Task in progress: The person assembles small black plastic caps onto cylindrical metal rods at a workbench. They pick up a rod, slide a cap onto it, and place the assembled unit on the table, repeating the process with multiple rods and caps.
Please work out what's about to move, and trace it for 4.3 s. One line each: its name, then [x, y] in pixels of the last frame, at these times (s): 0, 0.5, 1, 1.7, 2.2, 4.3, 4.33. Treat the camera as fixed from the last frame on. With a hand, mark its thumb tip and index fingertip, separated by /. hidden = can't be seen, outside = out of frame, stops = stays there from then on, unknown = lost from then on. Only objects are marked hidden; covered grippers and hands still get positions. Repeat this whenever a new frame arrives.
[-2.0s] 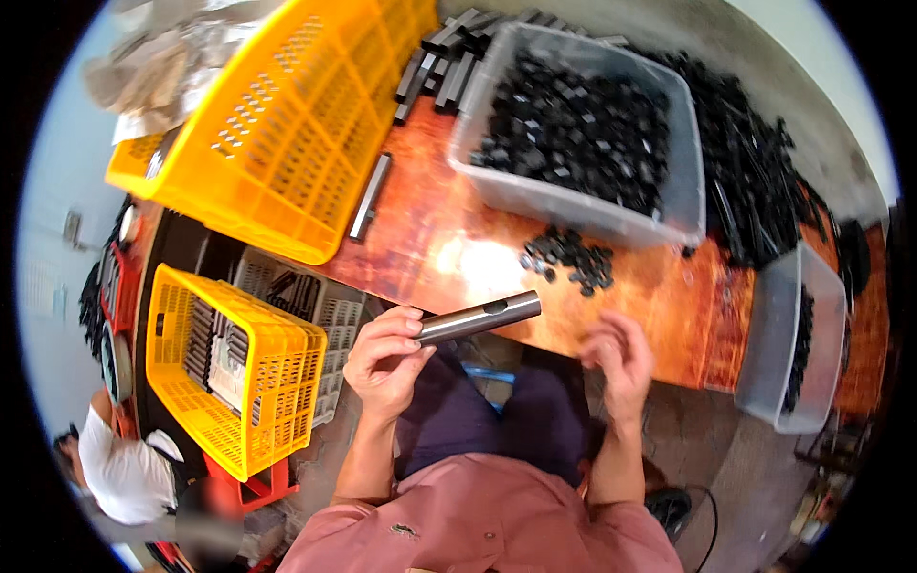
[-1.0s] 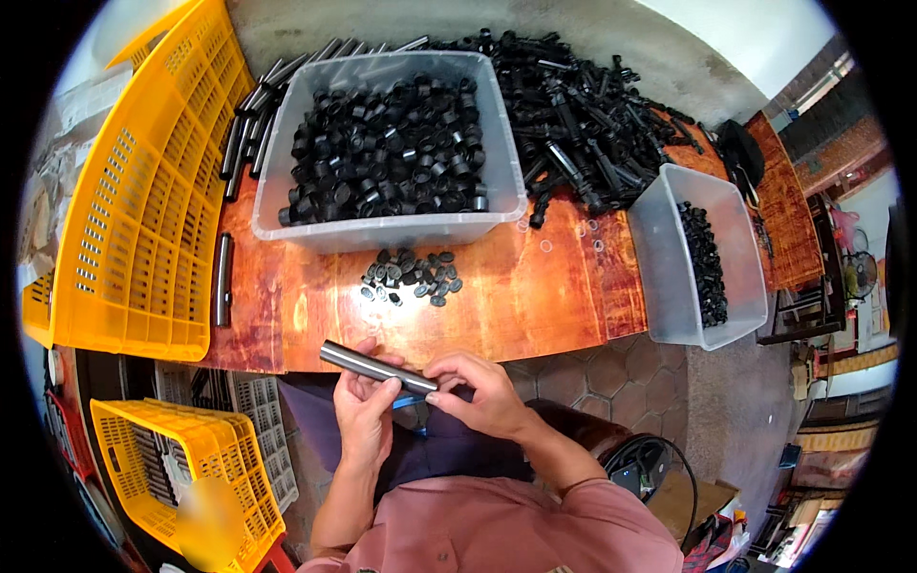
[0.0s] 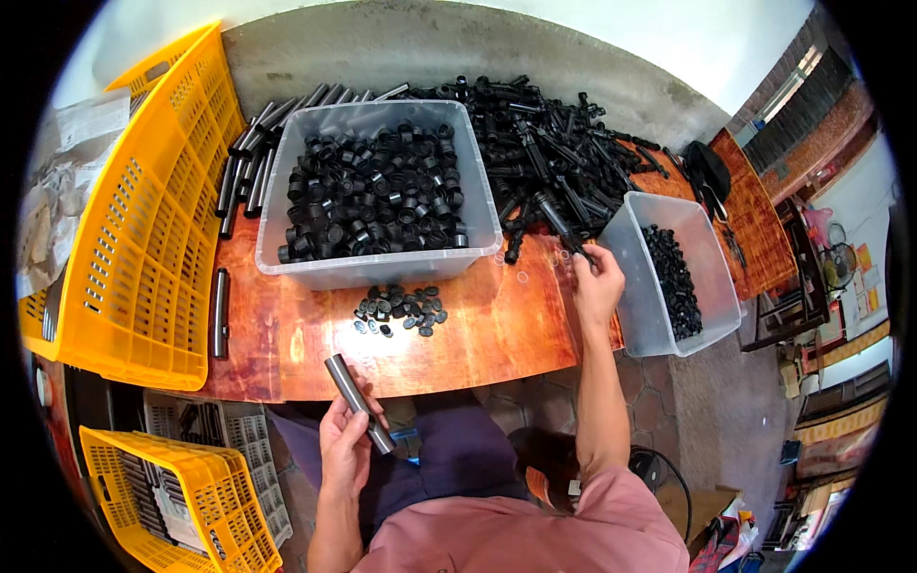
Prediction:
gray metal tube with oval hole: [360, 404] [407, 419] [349, 404] [310, 374] [291, 366] [319, 363] [319, 363]
long black plastic insert: [565, 231] [457, 437] [380, 404] [396, 409] stops
left hand: [367, 413]/[364, 381] [427, 433]/[427, 419] [379, 402]/[372, 387] [282, 363]/[308, 352] [270, 361]/[289, 347] [319, 372]/[330, 345] [321, 372]/[332, 345]
right hand: [579, 258]/[582, 252] [487, 418]/[471, 403] [414, 413]/[407, 383] [422, 435]/[423, 414] stops

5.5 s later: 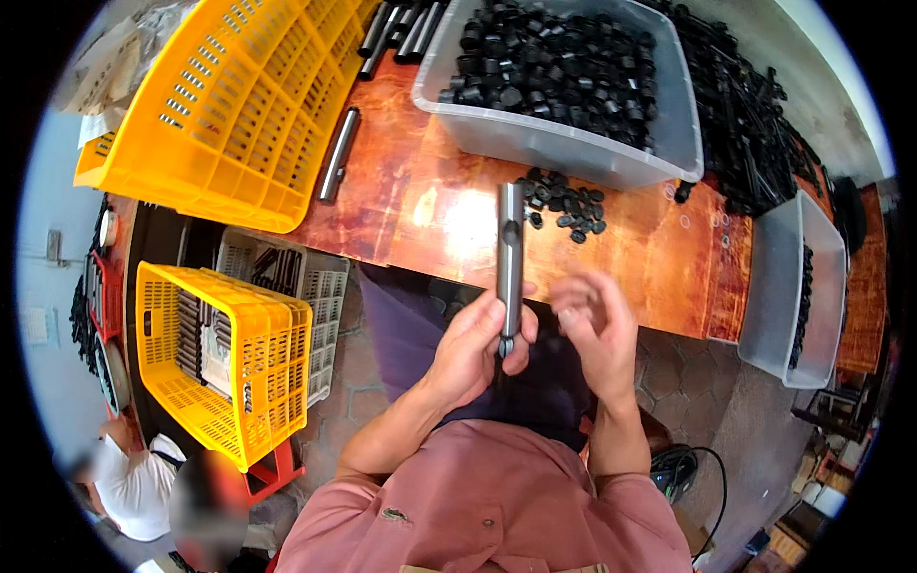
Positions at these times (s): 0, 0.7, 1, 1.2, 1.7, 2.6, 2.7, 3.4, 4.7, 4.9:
gray metal tube with oval hole: [510, 258] [574, 290] [582, 292] [579, 288] [573, 280] [576, 282] [572, 281] [449, 222] [436, 271] [462, 284]
long black plastic insert: [506, 348] [525, 376] [526, 376] [518, 366] [513, 362] [517, 361] [519, 359] [501, 321] [503, 341] [517, 356]
left hand: [497, 302]/[531, 288] [544, 371]/[555, 301] [541, 358]/[554, 329] [534, 345]/[550, 333] [525, 340]/[546, 323] [522, 324]/[550, 326] [521, 317]/[552, 327] [460, 282]/[482, 259] [368, 226]/[411, 218] [391, 236]/[437, 228]
right hand: [552, 316]/[565, 268] [586, 261]/[594, 213] [595, 268]/[614, 216] [589, 261]/[611, 216] [580, 269]/[608, 209] [574, 276]/[611, 215] [571, 275]/[608, 212] [490, 351]/[502, 310] [603, 343]/[575, 264] [593, 330]/[563, 255]

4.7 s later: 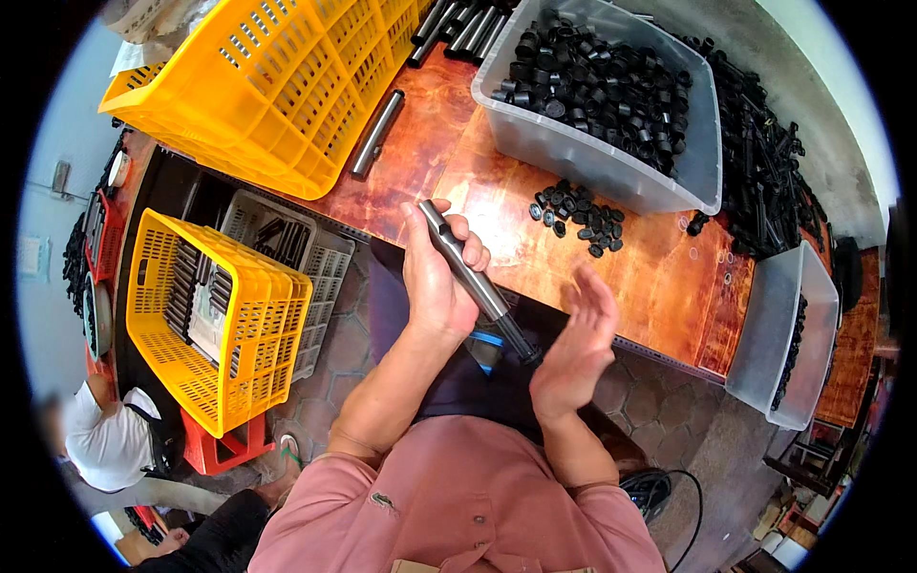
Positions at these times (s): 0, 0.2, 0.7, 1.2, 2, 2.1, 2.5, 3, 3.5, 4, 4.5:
gray metal tube with oval hole: [461, 261] [485, 278] [494, 286] [445, 257] [480, 239] [474, 243] [472, 238] [495, 233] [488, 237] stops
long black plastic insert: [516, 338] [530, 353] [533, 353] [469, 325] [518, 314] [520, 316] [530, 309] [538, 304] stops
left hand: [402, 206]/[445, 206] [425, 219]/[469, 220] [435, 226]/[481, 226] [420, 193]/[452, 194] [429, 174]/[474, 174] [415, 177]/[461, 176] [407, 181]/[463, 168] [461, 186]/[478, 174] [456, 188]/[471, 174] [453, 188]/[473, 183] [448, 189]/[473, 183]
right hand: [615, 350]/[594, 275] [608, 337]/[585, 265] [608, 318]/[570, 254] [793, 276]/[797, 262] [666, 338]/[702, 298] [553, 339]/[587, 295] [514, 320]/[535, 296] [554, 300]/[516, 322] [549, 303]/[516, 318] [545, 307]/[526, 310] [537, 316]/[559, 297]

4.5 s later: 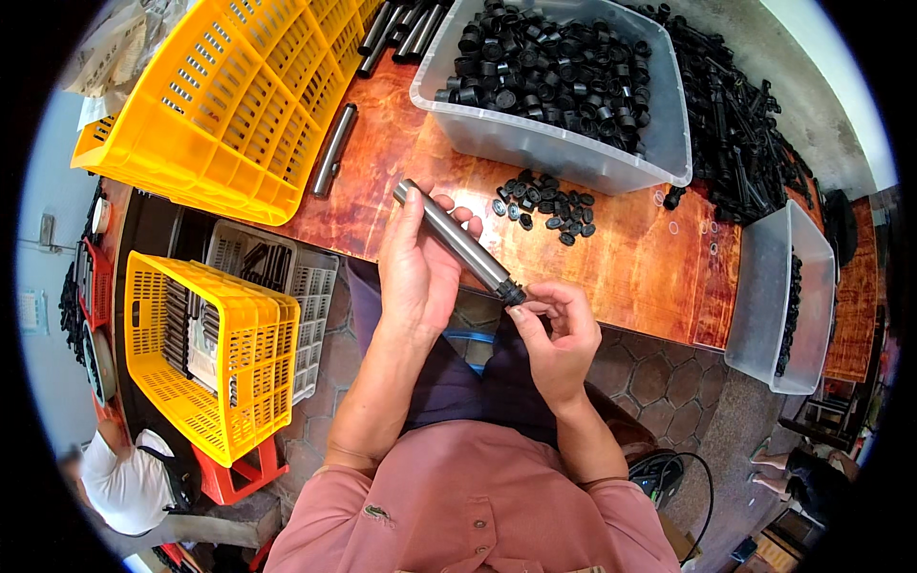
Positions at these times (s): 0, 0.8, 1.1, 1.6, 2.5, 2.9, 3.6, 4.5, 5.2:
gray metal tube with oval hole: [451, 235] [452, 237] [449, 237] [449, 237] [450, 238] [479, 267] [482, 281] [491, 279] [454, 275]
long black plastic insert: [512, 294] [514, 294] [510, 292] [510, 293] [511, 296] [531, 331] [529, 338] [522, 343] [475, 341]
left hand: [405, 192]/[431, 183] [399, 193]/[429, 189] [400, 193]/[429, 189] [399, 195]/[428, 188] [399, 194]/[430, 190] [440, 206]/[470, 214] [453, 224]/[472, 224] [443, 226]/[486, 219] [414, 219]/[456, 212]
right hand: [512, 309]/[533, 287] [509, 309]/[532, 291] [509, 306]/[531, 289] [507, 309]/[529, 291] [507, 312]/[530, 293] [592, 261]/[548, 236] [592, 268]/[541, 244] [601, 295]/[554, 257] [649, 389]/[591, 300]

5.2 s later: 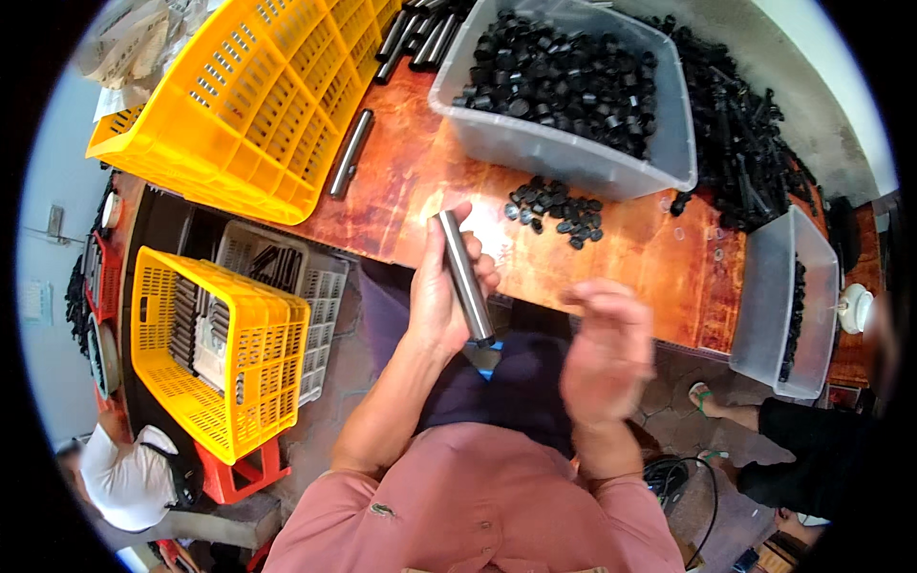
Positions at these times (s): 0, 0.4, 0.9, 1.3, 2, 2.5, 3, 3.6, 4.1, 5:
gray metal tube with oval hole: [466, 276] [473, 283] [468, 285] [492, 270] [599, 245] [600, 249] [562, 303] [553, 311] [552, 323] [534, 330]
long black plastic insert: [486, 341] [474, 355] hidden hidden hidden hidden hidden hidden hidden hidden
round black plastic end cap: hidden hidden hidden hidden hidden [514, 56] [524, 260] [504, 265] [510, 283] [503, 294]
left hand: [429, 220]/[469, 215] [449, 223]/[487, 230] [438, 225]/[485, 234] [440, 233]/[499, 222] [480, 114]/[477, 100] [516, 74]/[521, 48] [523, 275]/[529, 243] [497, 277]/[506, 250] [508, 296]/[526, 269] [508, 256]/[567, 271]
right hand: [656, 382]/[599, 298] [707, 442]/[695, 475] [631, 403]/[662, 447] [501, 335]/[533, 274] [597, 272]/[605, 254] [595, 277]/[603, 257] [563, 330]/[570, 305] [557, 338]/[565, 309] [558, 346]/[562, 315] [534, 355]/[555, 330]

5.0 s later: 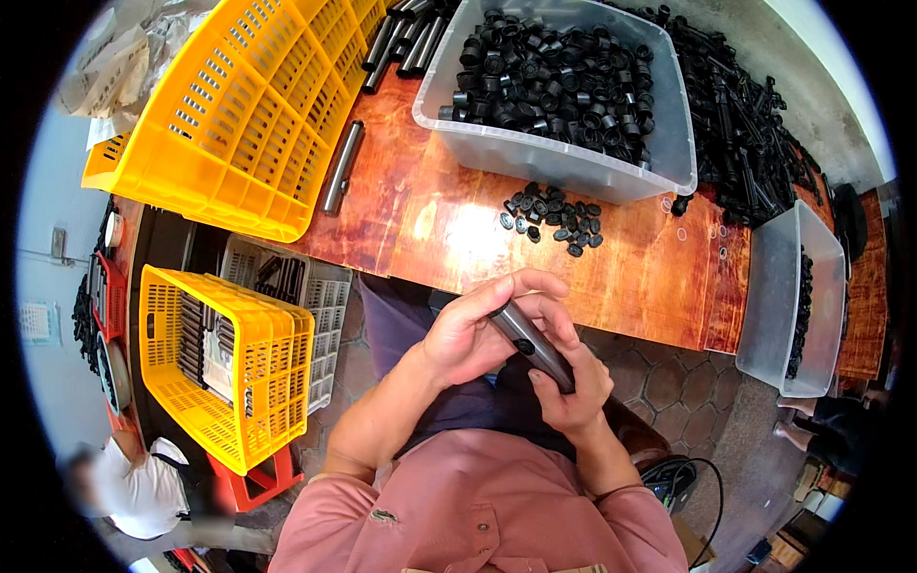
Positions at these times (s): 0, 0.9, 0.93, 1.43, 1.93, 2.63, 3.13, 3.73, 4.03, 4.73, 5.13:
gray metal tube with oval hole: [532, 344] [529, 327] [527, 328] [518, 315] [519, 325] [460, 306] [449, 322] [421, 313] [439, 269] [453, 257] [449, 256]
round black plastic end cap: [499, 308] [500, 282] [498, 283] [496, 282] [495, 281] hidden hidden hidden hidden hidden hidden
small black oval button: hidden hidden hidden hidden hidden hidden hidden [593, 232] [590, 232] [595, 245] [589, 251]
left hand: [501, 273]/[563, 285] [487, 265]/[537, 289] [484, 264]/[534, 294] [511, 275]/[540, 320] [475, 278]/[534, 280] [428, 267]/[464, 251] [416, 287]/[456, 261] [407, 283]/[431, 262] [436, 235]/[452, 225] [454, 225]/[465, 223] [449, 226]/[462, 223]
right hand: [534, 366]/[554, 341] [525, 356]/[544, 327] [524, 354]/[547, 324] [525, 359]/[536, 324] [514, 348]/[529, 323] [499, 371]/[504, 356] [476, 401]/[483, 383] [604, 252]/[614, 235] [586, 239]/[599, 225] [589, 251]/[603, 242] [582, 258]/[597, 245]

